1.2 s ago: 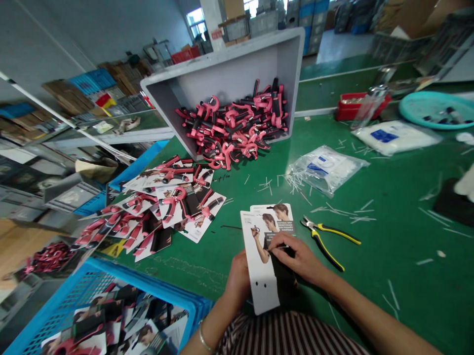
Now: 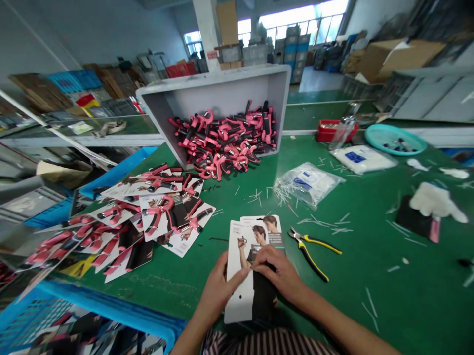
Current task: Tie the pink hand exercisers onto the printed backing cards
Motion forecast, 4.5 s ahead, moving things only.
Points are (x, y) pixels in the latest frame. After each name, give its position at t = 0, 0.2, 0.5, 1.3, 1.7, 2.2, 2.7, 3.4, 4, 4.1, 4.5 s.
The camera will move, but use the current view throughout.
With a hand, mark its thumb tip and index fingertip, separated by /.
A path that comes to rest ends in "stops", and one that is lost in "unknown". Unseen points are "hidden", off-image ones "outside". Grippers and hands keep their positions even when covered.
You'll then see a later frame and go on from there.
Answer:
printed backing card: (252, 271) (257, 265) (267, 251) (260, 256) (267, 275) (266, 275) (276, 287) (284, 303) (276, 313) (276, 316) (277, 320)
white zip tie: (251, 265) (255, 258) (268, 257) hidden hidden hidden hidden hidden hidden hidden hidden
white zip tie: hidden hidden hidden (298, 207) (289, 229) (267, 248) (269, 242) (281, 262) (259, 267) (259, 268) (257, 286)
left hand: (243, 264)/(241, 250) (246, 258)/(245, 246) (258, 247)/(259, 240) (230, 253)/(233, 246) (236, 258)/(240, 253) (243, 255)/(247, 247) (250, 267)/(253, 264) (244, 271)/(250, 269) (251, 281)/(259, 278) (252, 284)/(260, 282) (248, 285)/(250, 275)
right hand: (257, 266)/(257, 270) (284, 239)/(280, 240) (293, 192)/(289, 192) (298, 192)/(296, 195) (293, 227)/(294, 224) (273, 251)/(267, 246) (268, 248)/(270, 249) (263, 254)/(265, 254) (263, 266)/(262, 267) (263, 268)/(261, 269) (258, 290)/(256, 278)

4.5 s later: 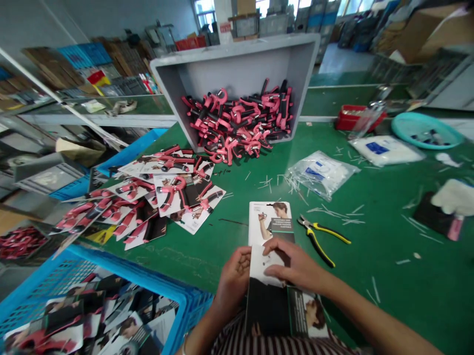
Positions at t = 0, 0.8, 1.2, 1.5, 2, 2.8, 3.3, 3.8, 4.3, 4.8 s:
printed backing card: (283, 294) (271, 236) (270, 232) (268, 235) (268, 235) (268, 235) (268, 235) (268, 235) (268, 235) (266, 239)
pink and black hand exerciser: hidden (229, 147) (224, 144) (221, 147) (244, 236) (234, 225) (260, 233) (268, 230) stops
white zip tie: (264, 264) (260, 251) (263, 255) (260, 254) (260, 254) (260, 254) (260, 254) (260, 254) (261, 256) (261, 259)
left hand: (255, 263)/(256, 255) (254, 248)/(249, 236) (258, 261)/(249, 237) (233, 242)/(231, 227) (240, 243)/(236, 237) (226, 238)/(228, 229) (247, 231)/(249, 224) (260, 228)/(260, 227) (270, 224)/(273, 224) (269, 228)/(271, 230)
right hand: (265, 267)/(263, 257) (281, 186)/(277, 185) (228, 156)/(230, 153) (238, 156)/(237, 163) (271, 248)/(259, 251) outside (301, 246)/(298, 234) (281, 244)/(287, 245) (271, 239)/(268, 240) (270, 236)/(271, 243)

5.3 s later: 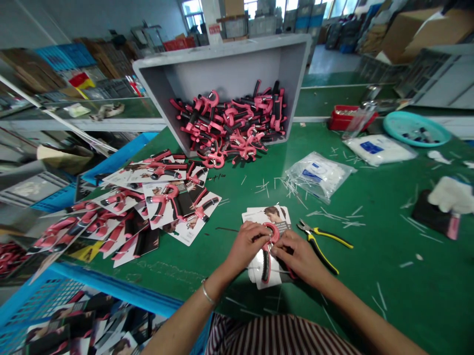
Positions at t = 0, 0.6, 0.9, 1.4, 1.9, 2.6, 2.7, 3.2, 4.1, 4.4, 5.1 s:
printed backing card: (269, 248) (268, 249) (267, 246) (267, 251) (266, 250) (267, 249) (266, 249) (266, 249) (260, 254) (258, 242) (265, 241)
pink and black hand exerciser: (271, 243) (270, 242) (272, 238) (268, 245) (268, 245) (268, 245) (268, 245) (268, 244) (259, 248) (258, 237) (269, 248)
yellow and black cutting pliers: (321, 242) (321, 242) (321, 242) (321, 242) (321, 242) (321, 242) (321, 242) (321, 242) (320, 242) (330, 260) (307, 288)
white zip tie: (265, 269) (264, 269) (264, 269) (264, 270) (264, 270) (262, 272) (262, 272) (261, 274) (251, 274) (252, 270) hidden
left hand: (271, 237)/(275, 238) (271, 238)/(272, 242) (277, 259)/(278, 261) (265, 282)/(258, 274) (260, 274)/(264, 273) (258, 274)/(260, 280) (259, 275)/(261, 281) (259, 281)/(258, 287) (241, 256)/(242, 248) (252, 253)/(252, 238) (261, 267)/(257, 247)
right hand: (273, 248)/(274, 255) (273, 244)/(273, 249) (275, 243)/(275, 242) (274, 278)/(274, 278) (267, 274)/(268, 278) (266, 275)/(269, 279) (266, 275)/(268, 279) (263, 280)/(267, 280) (319, 254)/(324, 230) (329, 261)/(317, 258) (310, 301)/(299, 297)

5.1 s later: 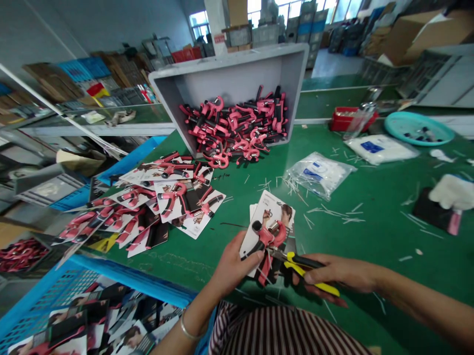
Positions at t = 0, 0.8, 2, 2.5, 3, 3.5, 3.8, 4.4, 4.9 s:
printed backing card: (267, 235) (263, 209) (177, 188) (125, 194) stops
printed backing card: (289, 247) (289, 247) (289, 247) (289, 247) (289, 247) (289, 247) (289, 247) (273, 237) (262, 238)
pink and black hand exerciser: (271, 243) (258, 208) (179, 190) (121, 197) stops
yellow and black cutting pliers: (302, 268) (280, 280) (312, 257) (339, 243) (347, 244) stops
white zip tie: hidden hidden hidden hidden hidden hidden (296, 233) (301, 237) (295, 221)
left hand: (262, 253)/(259, 237) (249, 220)/(250, 210) (184, 192)/(183, 187) unknown
right hand: (306, 282)/(297, 281) (290, 291)/(260, 282) (314, 269)/(301, 258) (321, 217)/(318, 212) (312, 183)/(311, 185) (318, 179)/(319, 181) (306, 228)/(305, 232) (298, 237)/(293, 240) (292, 222)/(288, 219)

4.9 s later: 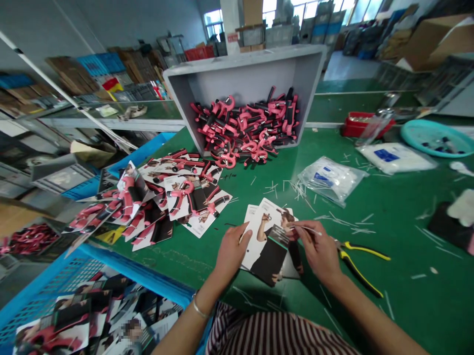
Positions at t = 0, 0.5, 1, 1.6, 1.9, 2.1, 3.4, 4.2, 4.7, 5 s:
printed backing card: (267, 243) (265, 243) (260, 239) (268, 246) (268, 258) (266, 258) (261, 260) (260, 257) (263, 244) (270, 241)
white zip tie: (302, 228) (289, 234) (280, 234) (277, 236) (277, 240) (275, 241) (263, 249) (258, 250) (267, 250) (273, 246)
left hand: (249, 231)/(253, 223) (252, 233)/(255, 230) (245, 236)/(247, 229) (257, 254)/(262, 245) (259, 271)/(275, 266) (260, 261)/(270, 258) (256, 262)/(264, 262) (240, 248)/(248, 240) (255, 237)/(255, 231) (263, 234)/(262, 227)
right hand: (299, 228)/(295, 225) (287, 235)/(282, 231) (273, 236)/(268, 237) (279, 235)/(274, 236) (278, 236)/(274, 237) (278, 239)/(273, 240) (272, 251)/(266, 250) (264, 257)/(258, 259) (309, 213)/(306, 215) (321, 185)/(320, 187)

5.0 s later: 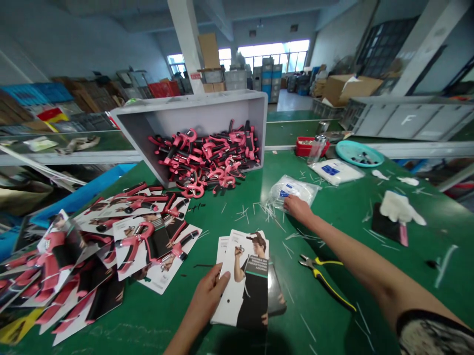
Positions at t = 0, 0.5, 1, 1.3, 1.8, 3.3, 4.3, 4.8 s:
printed backing card: (244, 278) (245, 279) (243, 287) (237, 301) (244, 309) (254, 323) (256, 339) (260, 348)
white zip tie: hidden hidden (285, 235) (273, 252) (271, 251) (246, 283) (241, 315) (242, 292)
left hand: (233, 274)/(233, 264) (228, 285)/(228, 272) (221, 288)/(221, 272) (215, 288)/(217, 275) (216, 285)/(219, 279) (220, 342)/(232, 333) (220, 303)/(229, 286) (232, 322)/(239, 312)
right hand: (286, 205)/(285, 206) (293, 206)/(292, 206) (283, 250)/(278, 247) (273, 254)/(271, 256) (267, 258)/(267, 260) (247, 280)/(247, 283) (242, 313)/(240, 305) (248, 303)/(247, 306)

